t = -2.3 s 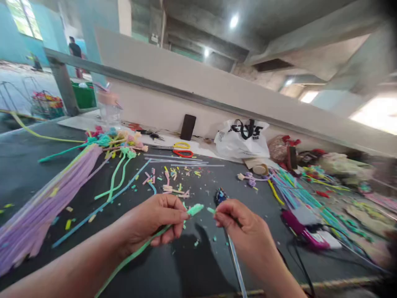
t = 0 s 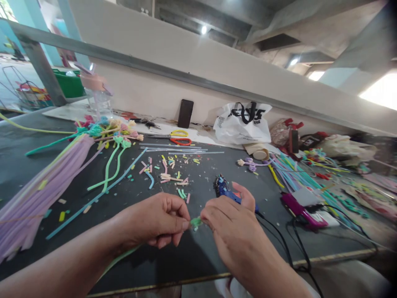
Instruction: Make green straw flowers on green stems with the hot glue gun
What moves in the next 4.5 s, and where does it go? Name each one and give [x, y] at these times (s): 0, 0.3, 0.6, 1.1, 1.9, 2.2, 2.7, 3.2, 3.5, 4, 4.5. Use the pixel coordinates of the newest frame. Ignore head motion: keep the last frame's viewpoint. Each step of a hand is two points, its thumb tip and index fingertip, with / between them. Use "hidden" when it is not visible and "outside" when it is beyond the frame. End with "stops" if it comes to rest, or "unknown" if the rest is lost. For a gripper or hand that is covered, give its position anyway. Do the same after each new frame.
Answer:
green stem with straw flower head: [135, 249] [136, 249] [136, 248] [135, 247] [134, 247] [141, 238] [144, 239] [145, 239] [144, 237] [143, 231] [157, 229]
left hand: [191, 224]/[187, 226] [195, 221]/[186, 226] [190, 220]/[184, 224] [192, 218]/[184, 223] [192, 218]/[183, 224] [196, 210]/[184, 217] [196, 210]/[184, 217] [197, 213]/[185, 220] [194, 212]/[184, 219] [189, 199]/[183, 209] [187, 197]/[175, 202]
right hand: [216, 223]/[203, 227] [215, 223]/[202, 228] [208, 221]/[202, 229] [214, 214]/[204, 213] [203, 216]/[201, 224] [217, 201]/[206, 201] [207, 205]/[199, 207] [204, 211]/[198, 212] [202, 211]/[198, 214] [230, 192]/[224, 178] [242, 204]/[233, 191]

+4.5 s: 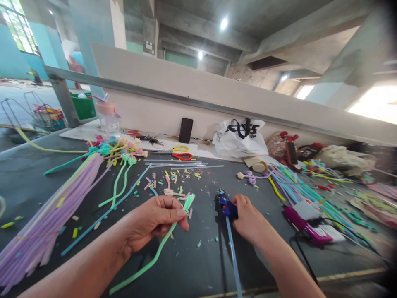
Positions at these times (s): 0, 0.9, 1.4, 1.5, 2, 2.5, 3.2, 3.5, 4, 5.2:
green stem with straw flower head: [163, 243] [167, 239] [172, 240] [172, 240] [170, 246] [168, 247] [167, 247] [167, 247] [167, 247] [173, 245]
blue hot glue gun: [228, 209] [222, 237] [223, 240] [220, 239] [223, 236] [218, 239] [218, 236] [217, 234] [217, 232] [218, 209]
left hand: [188, 213]/[178, 218] [186, 208]/[178, 215] [185, 204]/[180, 218] [186, 205]/[181, 220] [186, 212]/[182, 224] [187, 215]/[181, 230] [185, 215]/[181, 228] [185, 215]/[180, 229] [188, 216]/[180, 230] [190, 215]/[184, 222]
right hand: [242, 219]/[233, 205] [222, 238]/[217, 233] [220, 239]/[215, 233] [219, 238]/[214, 233] [225, 239]/[220, 233] [220, 239]/[218, 239] [222, 237]/[226, 243] [220, 235]/[226, 241] [219, 233]/[224, 238] [226, 210]/[220, 201]

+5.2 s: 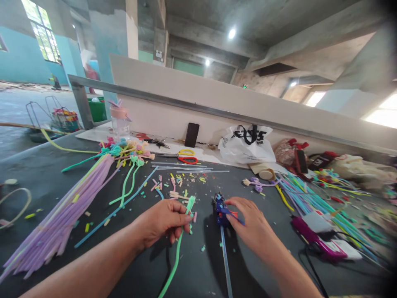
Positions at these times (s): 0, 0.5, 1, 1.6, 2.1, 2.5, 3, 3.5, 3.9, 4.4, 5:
green stem with straw flower head: [179, 246] [175, 247] [174, 248] [179, 251] [178, 250] [176, 251] [173, 256] [174, 255] [173, 254] [172, 256] [170, 261]
blue hot glue gun: [223, 214] [218, 205] stops
short green straw piece: hidden hidden [188, 230] [195, 224] [195, 225] [195, 228] [203, 221] [198, 225] [196, 221] [197, 226] [201, 228]
left hand: [195, 218]/[189, 224] [193, 215]/[186, 225] [189, 214]/[187, 221] [197, 220]/[189, 229] [197, 218]/[188, 229] [194, 220]/[187, 233] [198, 227]/[188, 244] [198, 225]/[189, 235] [195, 219]/[186, 230] [195, 225]/[186, 234] [198, 234]/[189, 243]
right hand: [231, 216]/[224, 206] [201, 220]/[204, 227] [193, 232]/[191, 235] [199, 225]/[199, 232] [202, 226]/[199, 225] [201, 234]/[198, 229] [211, 220]/[210, 225] [206, 224]/[205, 229] [200, 235]/[198, 222] [205, 228]/[204, 223] [210, 225]/[210, 231]

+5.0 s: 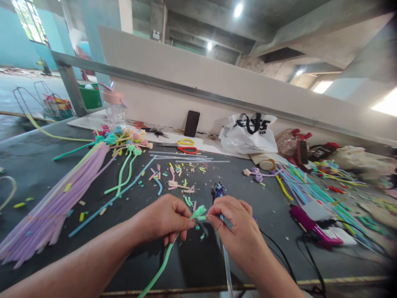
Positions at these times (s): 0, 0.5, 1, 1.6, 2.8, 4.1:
green stem with straw flower head: [169, 250] [165, 255] [164, 256] [164, 255] [171, 236] [169, 247]
left hand: [198, 224]/[189, 232] [196, 229]/[190, 237] [193, 231]/[189, 238] [195, 232]/[189, 238] [196, 220]/[186, 223] [198, 225]/[189, 229]
right hand: [211, 214]/[211, 220] [209, 217]/[210, 225] [209, 219]/[209, 225] [210, 218]/[210, 225] [221, 202]/[222, 207] [207, 210]/[206, 210]

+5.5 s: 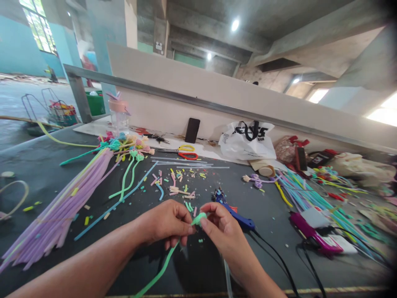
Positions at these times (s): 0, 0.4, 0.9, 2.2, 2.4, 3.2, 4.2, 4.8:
green stem with straw flower head: [170, 253] [174, 248] [175, 247] [180, 231] [186, 238] [178, 250] [148, 240] [154, 237]
left hand: [199, 229]/[190, 234] [199, 218]/[189, 227] [198, 217]/[191, 227] [187, 191]/[190, 196] [194, 202]/[195, 207] [199, 211]/[193, 222] [191, 208]/[182, 210] [193, 205]/[188, 211]
right hand: [202, 217]/[202, 211] [196, 218]/[199, 225] [194, 220]/[197, 225] [200, 227]/[188, 224] [198, 223]/[194, 229] [179, 233]/[185, 236] [191, 220]/[187, 221] [200, 228]/[195, 230]

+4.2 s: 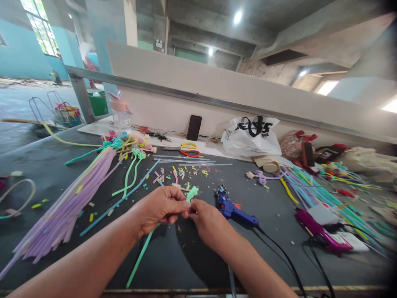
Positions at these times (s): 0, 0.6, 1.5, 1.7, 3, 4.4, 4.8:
green stem with straw flower head: [150, 236] [156, 233] [154, 230] [154, 228] [142, 239] [152, 229] [154, 229]
blue hot glue gun: [228, 208] [228, 208] [226, 205] [238, 196] [222, 220] [230, 206] [228, 207]
short green straw piece: hidden [191, 222] [191, 236] stops
left hand: [193, 204]/[184, 206] [194, 202]/[190, 207] [190, 198]/[181, 203] [190, 198]/[182, 203] [187, 198]/[184, 202] [188, 193]/[181, 198] [189, 195]/[183, 202]
right hand: [193, 216]/[189, 218] [202, 224]/[198, 226] [241, 219]/[231, 201] [238, 208]/[234, 196] [223, 225]/[223, 226] [235, 215]/[230, 203] [210, 224]/[201, 225]

